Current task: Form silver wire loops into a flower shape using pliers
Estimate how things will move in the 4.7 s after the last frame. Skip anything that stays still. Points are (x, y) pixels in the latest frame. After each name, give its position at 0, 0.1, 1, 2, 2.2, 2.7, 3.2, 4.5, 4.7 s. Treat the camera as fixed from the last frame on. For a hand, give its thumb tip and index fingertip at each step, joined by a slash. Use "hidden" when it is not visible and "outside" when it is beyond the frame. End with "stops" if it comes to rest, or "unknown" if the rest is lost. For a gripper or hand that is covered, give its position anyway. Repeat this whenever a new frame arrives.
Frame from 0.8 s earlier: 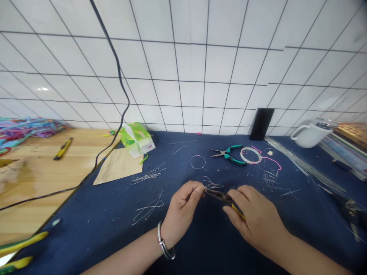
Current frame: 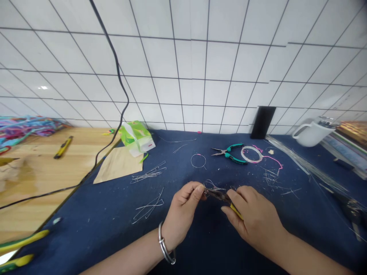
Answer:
yellow-handled pliers: (229, 202) (228, 202) (240, 193) (233, 203) (232, 202) (231, 206) (235, 187) (241, 184) (241, 184)
silver wire loop flower: (210, 189) (210, 189) (211, 193) (212, 194) (212, 193) (212, 195) (215, 208) (210, 194) (210, 194)
left hand: (202, 187)/(207, 193) (202, 187)/(206, 193) (204, 186)/(208, 195) (207, 191)/(210, 200) (207, 191)/(209, 199) (206, 190)/(208, 197) (206, 188)/(213, 195) (198, 178)/(204, 178) (201, 183)/(205, 182)
right hand: (227, 208)/(228, 196) (226, 208)/(227, 196) (241, 203)/(237, 191) (235, 209)/(232, 200) (234, 209)/(232, 201) (233, 210)/(231, 199) (235, 192)/(235, 181) (220, 183)/(216, 187) (221, 183)/(217, 186)

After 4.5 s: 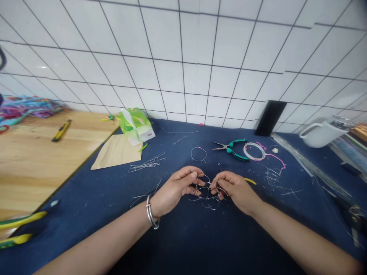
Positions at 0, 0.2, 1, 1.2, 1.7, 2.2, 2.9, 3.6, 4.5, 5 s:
silver wire loop flower: (209, 191) (209, 191) (210, 192) (210, 191) (212, 195) (211, 191) (208, 189) (209, 206) (215, 211) (216, 209)
left hand: (197, 174)/(203, 173) (201, 179)/(204, 177) (200, 188)/(204, 182) (200, 189)/(205, 183) (201, 187)/(207, 179) (198, 180)/(204, 174) (195, 173)/(202, 170) (204, 187)/(210, 183) (208, 192)/(213, 181) (209, 198)/(213, 187)
right hand: (220, 180)/(216, 184) (221, 180)/(217, 183) (225, 180)/(222, 180) (224, 180)/(222, 180) (224, 180)/(222, 179) (225, 179)/(223, 179) (224, 180)/(221, 180) (224, 180)/(217, 179) (220, 187)/(219, 188) (222, 183)/(221, 187)

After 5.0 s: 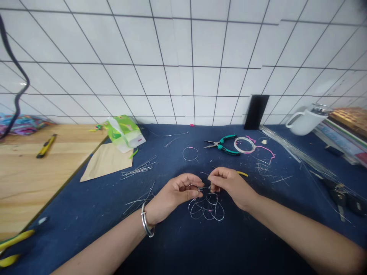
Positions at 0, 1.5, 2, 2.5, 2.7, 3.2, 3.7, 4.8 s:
silver wire loop flower: (206, 202) (202, 202) (201, 201) (201, 201) (201, 201) (200, 203) (198, 205) (199, 207)
right hand: (211, 177)/(211, 181) (211, 177)/(209, 177) (211, 178)/(210, 181) (211, 178)/(210, 181) (211, 179)/(209, 180) (210, 182)/(208, 185) (211, 184)/(206, 187) (213, 186)/(210, 190)

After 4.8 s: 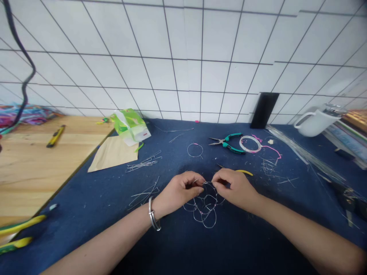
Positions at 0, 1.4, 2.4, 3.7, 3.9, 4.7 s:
silver wire loop flower: (204, 203) (205, 200) (203, 204) (201, 208) (202, 208) (202, 211)
right hand: (219, 184)/(216, 188) (219, 181)/(216, 185) (218, 186)/(214, 190) (215, 188)/(211, 191) (215, 188)/(211, 192) (217, 191)/(218, 197)

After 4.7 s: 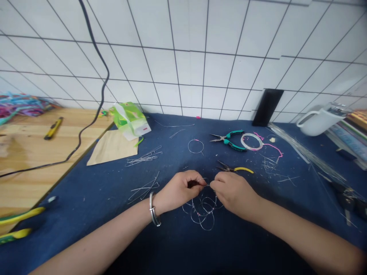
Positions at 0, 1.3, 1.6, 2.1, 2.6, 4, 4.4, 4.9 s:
right hand: (218, 187)/(219, 194) (220, 185)/(214, 185) (219, 187)/(213, 185) (218, 188)/(212, 187) (219, 188)/(213, 190) (218, 188)/(212, 184) (217, 184)/(213, 179) (239, 184)/(234, 170)

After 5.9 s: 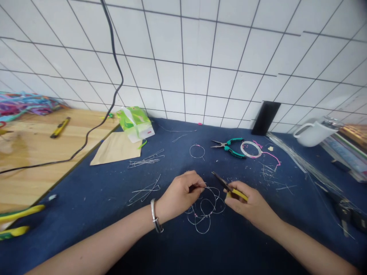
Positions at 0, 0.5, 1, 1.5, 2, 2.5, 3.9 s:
yellow-handled pliers: (231, 191) (222, 182) (224, 182) (227, 180) stops
silver wire loop flower: (204, 209) (204, 207) (204, 207) (206, 206) (211, 209) (214, 211) (210, 203)
left hand: (199, 187)/(206, 191) (200, 186)/(205, 191) (200, 187)/(205, 191) (202, 186)/(204, 188) (206, 190)/(206, 191) (209, 194)/(210, 194) (204, 188)/(205, 188)
right hand: (229, 198)/(226, 193) (219, 192)/(217, 185) (220, 197)/(217, 184) (227, 187)/(223, 178) (229, 187)/(223, 189) (228, 193)/(226, 197) (229, 188)/(229, 193)

